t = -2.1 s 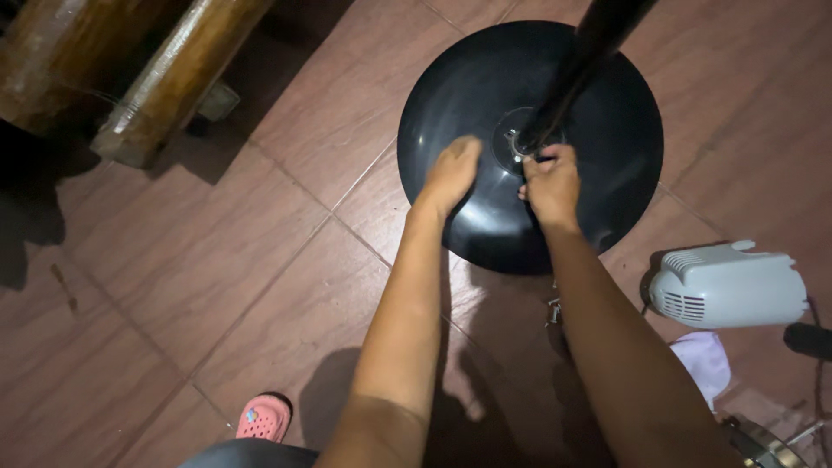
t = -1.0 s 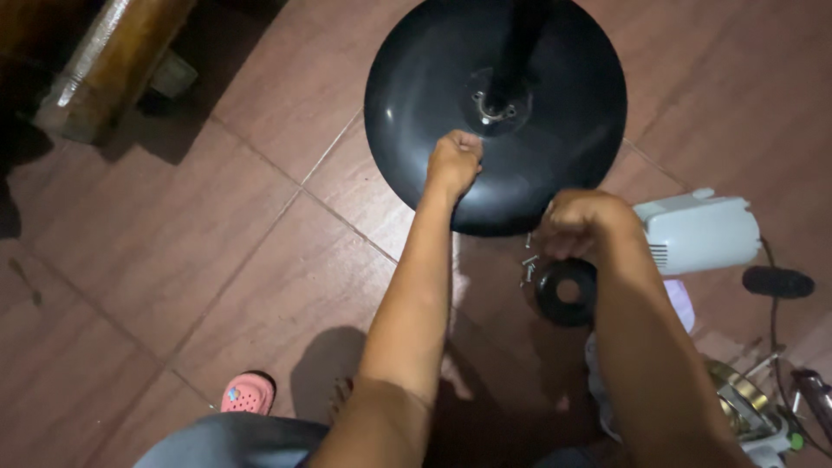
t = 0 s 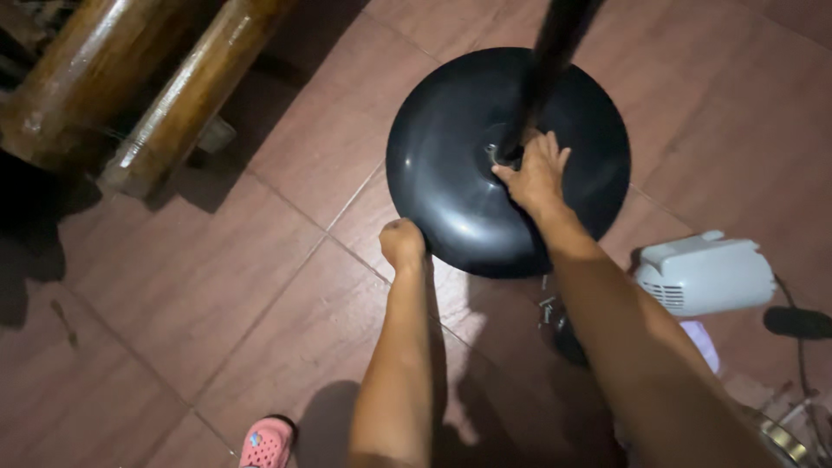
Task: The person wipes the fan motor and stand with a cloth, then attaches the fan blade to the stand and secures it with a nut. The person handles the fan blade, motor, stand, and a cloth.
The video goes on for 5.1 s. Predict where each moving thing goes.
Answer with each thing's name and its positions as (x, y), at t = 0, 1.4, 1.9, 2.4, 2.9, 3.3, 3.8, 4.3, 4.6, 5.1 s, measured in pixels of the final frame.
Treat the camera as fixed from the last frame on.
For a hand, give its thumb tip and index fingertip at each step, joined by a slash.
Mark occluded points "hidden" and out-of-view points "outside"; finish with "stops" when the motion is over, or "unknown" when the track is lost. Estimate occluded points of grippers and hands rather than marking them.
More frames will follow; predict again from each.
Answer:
black fan stand with round base: (512, 143) (527, 122) (559, 104) (644, 97) (741, 116) (748, 134) outside (782, 221) (764, 237) (756, 251)
left hand: (405, 221)/(411, 219) (397, 121)/(408, 130) (460, 45)/(458, 48) (639, 23)/(620, 25) outside (822, 166)/outside (762, 299)/(782, 263) (631, 290)/(655, 276) (662, 334)/(693, 316) (655, 329)/(675, 313)
right hand: (496, 170)/(525, 128) (535, 130)/(548, 115) (551, 119)/(561, 110) (608, 126)/(612, 116) (658, 150)/(655, 138) (658, 163)/(655, 146) (822, 165)/(778, 136) (700, 225)/(686, 209) (710, 242)/(679, 231) (692, 253)/(690, 237)

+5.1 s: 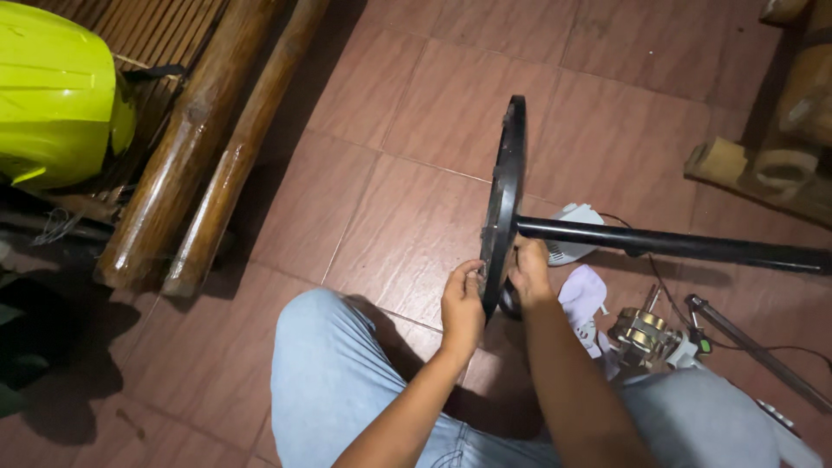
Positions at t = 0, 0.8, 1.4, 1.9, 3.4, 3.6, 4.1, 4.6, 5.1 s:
left hand: (472, 275)/(481, 264) (471, 243)/(471, 237) (486, 232)/(485, 227) (490, 233)/(490, 227) (491, 235)/(488, 222) (488, 231)/(488, 222) (492, 237)/(493, 232) (490, 236)/(492, 241) (488, 238)/(485, 224)

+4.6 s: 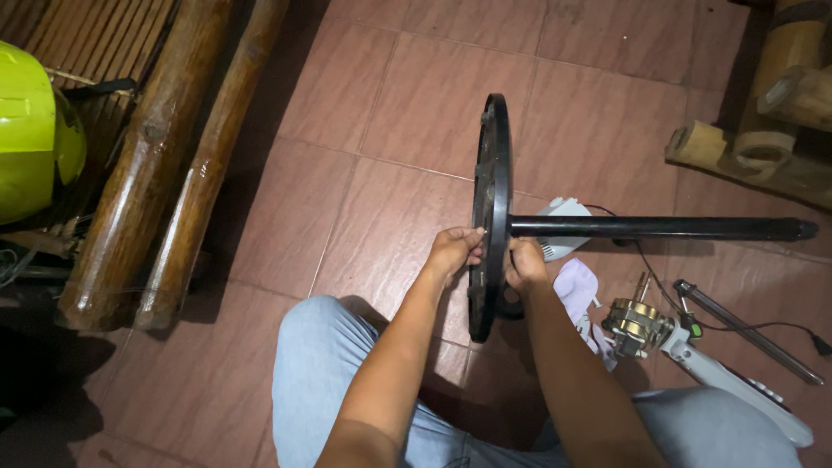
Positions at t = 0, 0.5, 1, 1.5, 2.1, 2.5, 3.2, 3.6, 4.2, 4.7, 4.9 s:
black fan stand with round base: (499, 224) (495, 224) (492, 224) (496, 224) (491, 221) (487, 222) (491, 222) (489, 223) (485, 221) stops
left hand: (482, 230)/(484, 235) (480, 233)/(476, 218) (480, 231)/(481, 229) (479, 236)/(484, 233) (477, 230)/(478, 220) (469, 234)/(472, 217) (476, 230)/(472, 224) (476, 230)/(471, 219) (469, 231)/(469, 219) (469, 236)/(472, 225) (459, 219)/(464, 216)
right hand: (499, 240)/(491, 231) (496, 239)/(490, 232) (496, 240)/(489, 232) (497, 239)/(489, 232) (495, 238)/(487, 233) (494, 237)/(487, 233) (493, 239)/(484, 235) (490, 241)/(483, 237) (490, 235)/(483, 233) (487, 238)/(479, 229) (485, 229)/(477, 229)

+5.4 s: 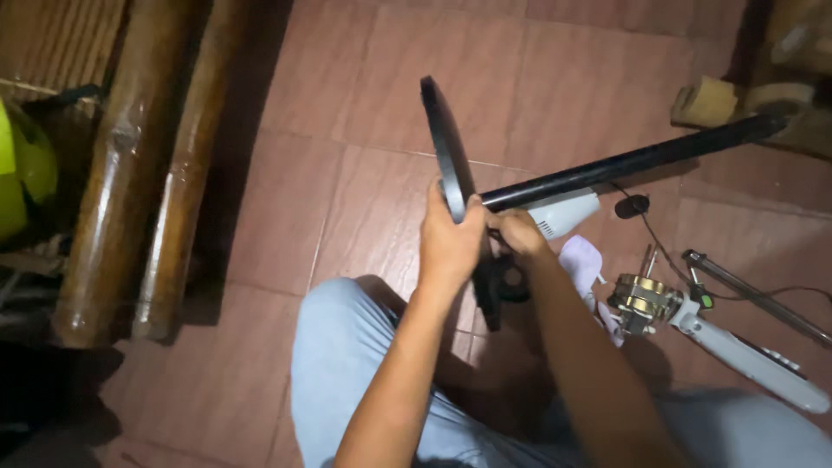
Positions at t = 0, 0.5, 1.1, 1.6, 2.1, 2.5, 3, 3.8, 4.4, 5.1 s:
black fan stand with round base: (478, 203) (498, 195) (498, 210) (472, 217) (455, 227) (471, 228) (478, 226) (488, 223) (491, 239) (482, 230)
small silver bolt: hidden hidden hidden hidden hidden (501, 272) (503, 253) (516, 196) hidden hidden
left hand: (476, 198)/(452, 173) (490, 171)/(465, 148) (493, 172)/(469, 152) (471, 202)/(451, 181) (448, 213)/(426, 189) (464, 214)/(432, 189) (459, 209)/(427, 178) (497, 209)/(496, 196) (486, 212)/(492, 190) (476, 207)/(482, 183)
right hand: (484, 210)/(481, 222) (539, 232)/(533, 232) (512, 324)/(510, 316) (498, 308)/(492, 284) (497, 287)/(498, 284) (501, 275)/(498, 265) (506, 256)/(498, 250) (519, 202)/(514, 189) (515, 273)/(510, 265) (492, 270)/(495, 268)

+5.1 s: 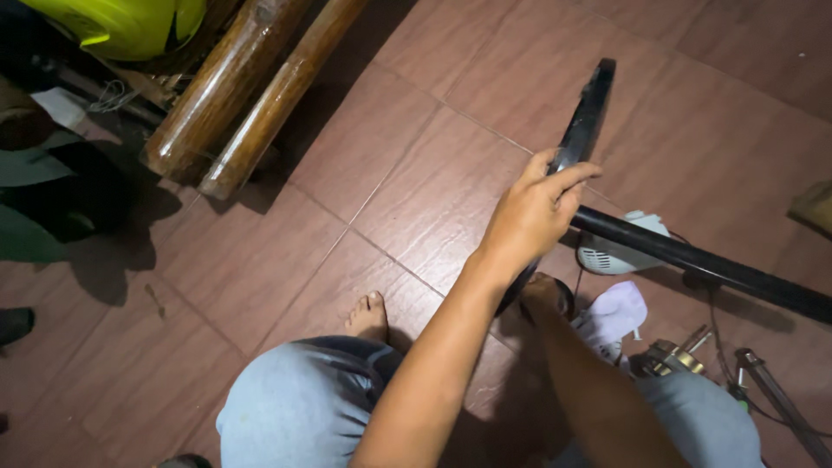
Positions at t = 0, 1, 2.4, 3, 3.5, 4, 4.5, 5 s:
left hand: (578, 187)/(596, 167) (590, 185)/(587, 166) (589, 186)/(585, 168) (592, 187)/(587, 172) (585, 184)/(580, 168) stops
right hand: (522, 275)/(525, 275) (602, 191)/(598, 177) (606, 174)/(607, 173) (608, 184)/(608, 176) (607, 182)/(608, 171) (610, 176)/(611, 165) (604, 178)/(604, 166) (610, 172)/(601, 161)

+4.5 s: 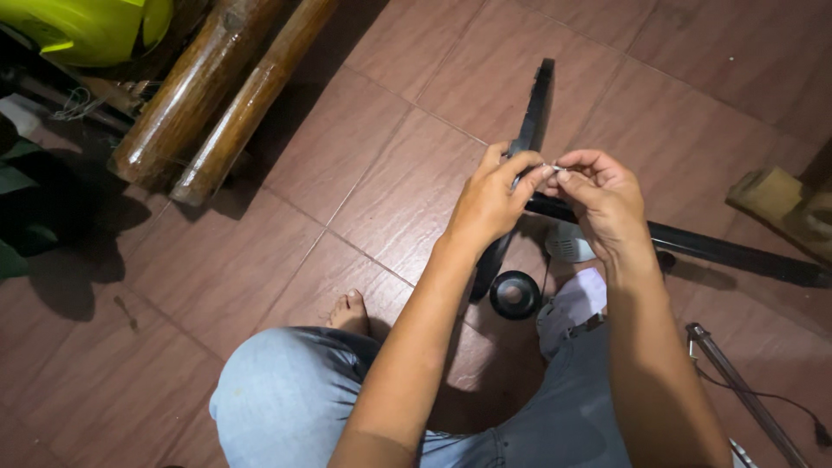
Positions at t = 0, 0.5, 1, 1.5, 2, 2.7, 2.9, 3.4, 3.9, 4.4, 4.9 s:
black fan stand with round base: (528, 200) (528, 199) (516, 195) (515, 192) (517, 190) (514, 188) stops
small silver bolt: (556, 168) (557, 168) (531, 179) (521, 184) (534, 177) (522, 179) stops
left hand: (546, 172)/(541, 160) (543, 168)/(542, 158) (528, 165)/(528, 156) (515, 159)/(515, 151) (512, 160)/(514, 153) (513, 159)/(514, 151) (511, 158)/(512, 149) (507, 156)/(509, 147) (504, 155)/(504, 148) stops
right hand: (566, 171)/(565, 161) (572, 166)/(563, 157) (535, 180)/(532, 173) (525, 188)/(524, 184) (537, 177)/(540, 172) (524, 178)/(526, 175) (524, 177)/(525, 174) (524, 175)/(526, 173) (522, 174)/(524, 171) (524, 177)/(527, 170) (530, 173)/(533, 173)

